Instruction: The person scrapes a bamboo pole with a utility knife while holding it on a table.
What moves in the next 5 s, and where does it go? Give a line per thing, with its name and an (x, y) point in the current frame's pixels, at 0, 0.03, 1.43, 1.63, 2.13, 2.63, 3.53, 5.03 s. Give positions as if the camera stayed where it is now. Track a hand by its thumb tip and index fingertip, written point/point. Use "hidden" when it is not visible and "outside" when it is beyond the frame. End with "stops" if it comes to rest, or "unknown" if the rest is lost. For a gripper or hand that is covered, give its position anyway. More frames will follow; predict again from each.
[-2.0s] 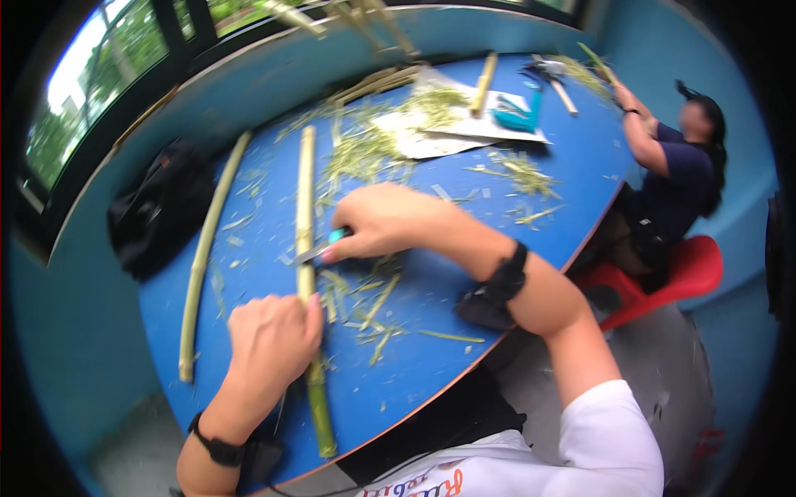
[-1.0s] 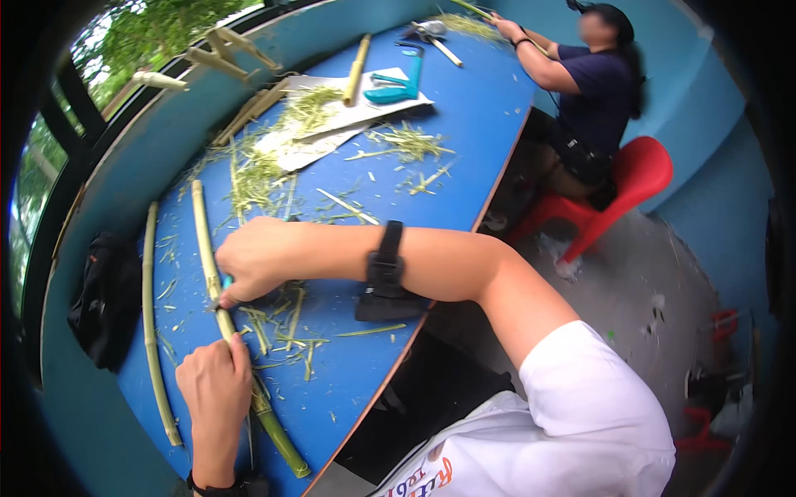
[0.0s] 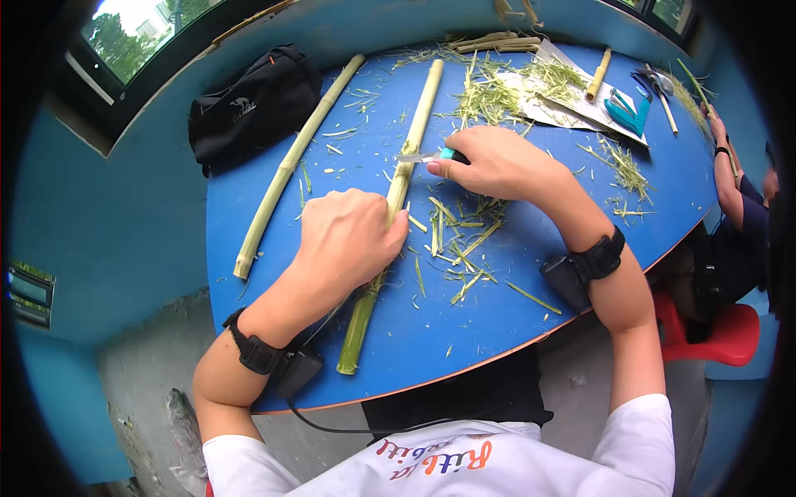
teal and black utility knife: (448, 154) (446, 156) (449, 143) (456, 112) (423, 143) (453, 123) (460, 137) (460, 130)
left hand: (404, 215)/(371, 229) (405, 215)/(372, 228) (406, 214)/(374, 231) (411, 214)/(379, 231) (412, 222)/(381, 236) (403, 218)/(371, 230) (413, 194)/(395, 188) (399, 208)/(382, 193)
right hand: (435, 170)/(465, 165) (437, 172)/(466, 167) (436, 155)/(462, 146) (433, 138)/(449, 127) (425, 150)/(422, 137) (444, 133)/(461, 131) (472, 146)/(483, 145) (461, 144)/(473, 142)

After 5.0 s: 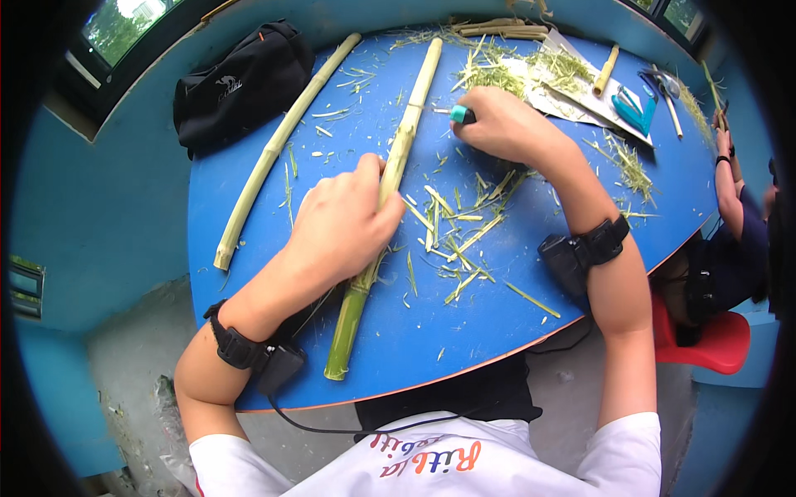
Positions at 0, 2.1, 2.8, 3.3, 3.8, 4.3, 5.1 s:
partly peeled bamboo pole: (388, 189) (371, 180) (399, 181) (402, 182) (393, 186) (388, 179) (377, 161)
teal and black utility knife: (460, 114) (421, 101) (445, 111) (484, 92) (451, 125) (435, 113) (412, 106)
left hand: (392, 195)/(374, 178) (405, 167)/(388, 181) (420, 170)/(411, 190) (428, 183)/(422, 182) (414, 173)/(412, 190) (409, 162)/(412, 177) (392, 148)/(398, 158)
right hand: (461, 129)/(474, 128) (440, 111)/(447, 109) (464, 118)/(470, 117) (499, 107)/(506, 104) (461, 138)/(472, 138) (453, 125)/(460, 123) (438, 120)/(438, 116)

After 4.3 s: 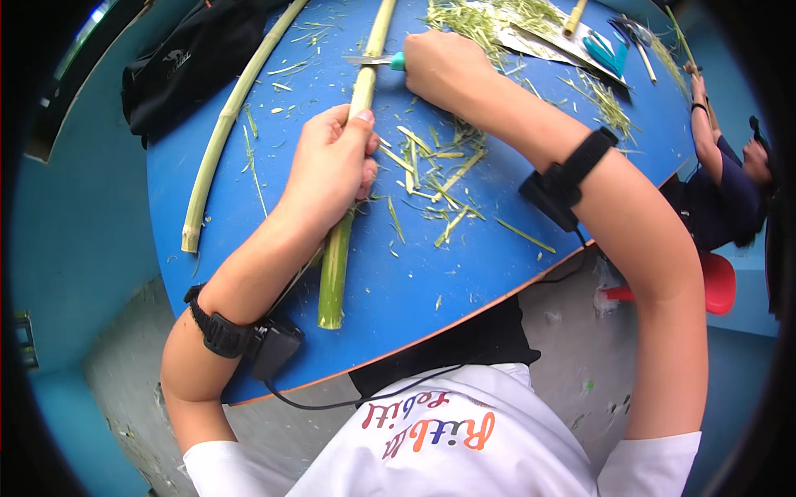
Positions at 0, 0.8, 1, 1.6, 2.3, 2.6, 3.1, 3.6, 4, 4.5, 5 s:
partly peeled bamboo pole: (357, 130) (344, 113) (354, 121) (359, 131) (369, 135) (383, 136) (396, 141) (376, 154) (377, 151) (370, 148) (367, 142)
teal and black utility knife: (399, 61) (375, 56) (393, 66) (443, 36) (416, 63) (448, 21) (465, 42) (487, 77) (480, 89) (441, 79) (437, 70)
left hand: (379, 109)/(382, 125) (358, 98)/(365, 108) (366, 103)/(372, 113) (379, 107)/(385, 134) (391, 125)/(390, 150) (407, 132)/(410, 141) (414, 142)/(403, 125) (392, 157)/(382, 140) (392, 157)/(380, 135) (390, 143)/(386, 132) (384, 130)/(390, 124)
right hand: (419, 72)/(426, 70) (403, 68)/(402, 64) (413, 81)/(420, 77) (451, 48)/(460, 47) (437, 72)/(443, 69) (468, 33)/(476, 33) (443, 69)/(475, 68) (475, 89)/(500, 86) (477, 102)/(491, 81) (431, 93)/(464, 98) (424, 80)/(460, 90)

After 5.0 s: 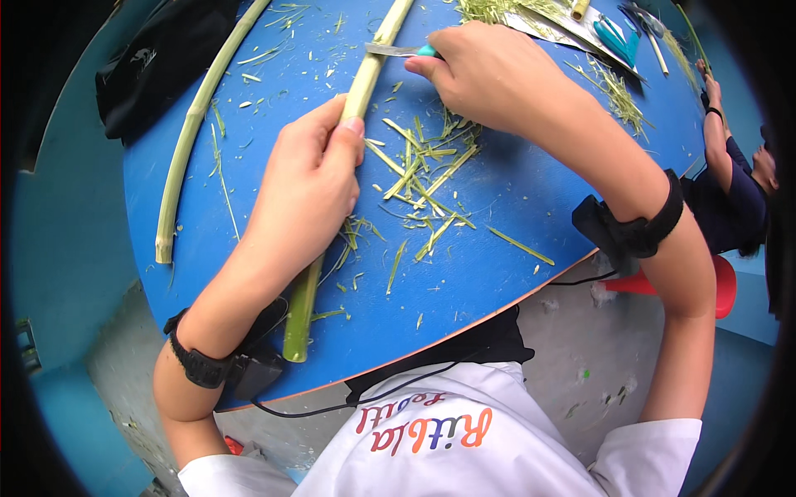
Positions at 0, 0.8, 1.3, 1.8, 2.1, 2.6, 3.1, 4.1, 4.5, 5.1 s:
partly peeled bamboo pole: (345, 134) (351, 138) (352, 132) (353, 135) (346, 132) (357, 134) (351, 137) (352, 136) (354, 135) (370, 140)
teal and black utility knife: (427, 51) (446, 65) (442, 67) (446, 64) (434, 57) (485, 69) (451, 71) (426, 59) (442, 55) (425, 39)
left hand: (363, 121)/(372, 112) (374, 128)/(382, 112) (364, 127)/(378, 122) (371, 131)/(378, 113) (358, 131)/(361, 130) (374, 133)/(375, 125) (364, 135)/(369, 127) (364, 133)/(361, 131) (367, 139)/(364, 127) (379, 142)/(371, 137)
right hand: (410, 62)/(453, 73) (433, 74)/(473, 89) (426, 73)/(463, 85) (434, 73)/(473, 83) (421, 66)/(460, 79) (456, 64)/(491, 75) (445, 78)/(482, 83) (422, 72)/(462, 80) (437, 61)/(475, 71) (426, 66)/(442, 57)

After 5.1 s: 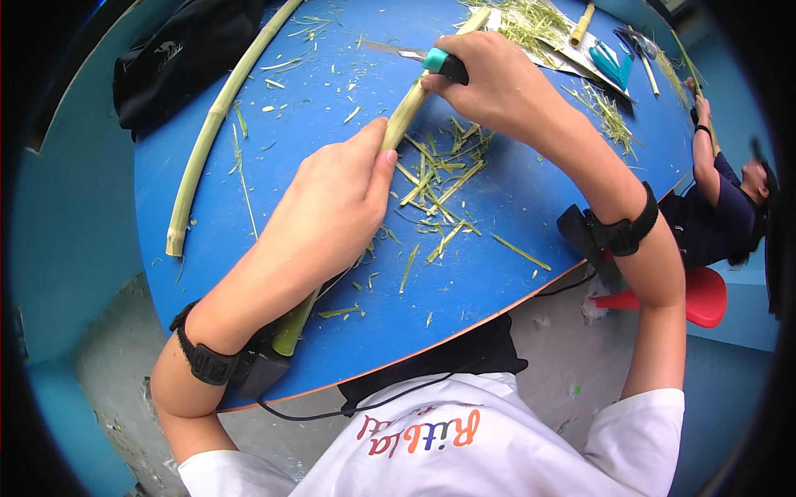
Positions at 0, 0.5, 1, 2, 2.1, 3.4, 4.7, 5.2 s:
partly peeled bamboo pole: (384, 152) (396, 151) (355, 146) (383, 143) (382, 143) (376, 148) (376, 148) (382, 156)
teal and black utility knife: (438, 61) (475, 26) (445, 65) (474, 78) (471, 86) (457, 87) (449, 61) (471, 86)
left hand: (393, 153)/(384, 149) (404, 154)/(390, 152) (348, 166)/(344, 142) (370, 176)/(404, 118) (373, 174)/(404, 118) (374, 149)/(390, 111) (379, 146)/(387, 117) (381, 161)/(396, 118)
right hand: (437, 85)/(452, 78) (474, 48)/(482, 43) (441, 82)/(462, 73) (469, 79)/(492, 114) (468, 87)/(493, 113) (442, 94)/(482, 106) (436, 63)/(475, 67) (454, 91)/(494, 101)

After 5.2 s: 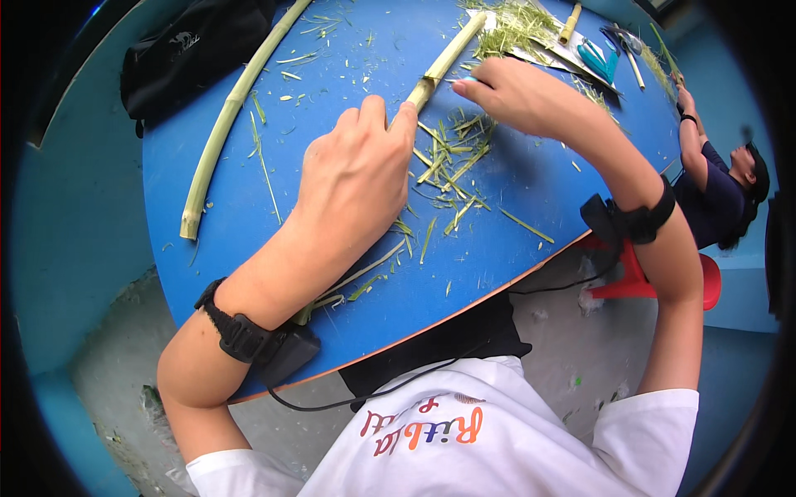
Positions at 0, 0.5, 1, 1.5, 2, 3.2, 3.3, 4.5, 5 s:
partly peeled bamboo pole: (393, 144) (385, 139) (388, 138) (390, 140) (383, 140) (413, 140) (412, 139) (343, 119) (331, 113)
teal and black utility knife: (470, 82) (454, 78) (463, 73) (448, 58) (438, 81) (452, 68) (455, 70) (498, 30) (489, 30)
left hand: (391, 149)/(405, 110) (386, 145)/(399, 107) (387, 153)/(406, 111) (386, 160)/(398, 118) (383, 152)/(396, 114) (406, 183)/(428, 132) (405, 183)/(428, 132) (343, 140)/(313, 144) (312, 154)/(298, 139)
right hand: (456, 86)/(491, 96) (449, 87)/(480, 97) (459, 80)/(488, 90) (443, 66)/(469, 73) (436, 94)/(460, 98) (452, 96)/(449, 81) (454, 97)/(451, 84) (485, 37)/(502, 48) (476, 31)/(495, 50)

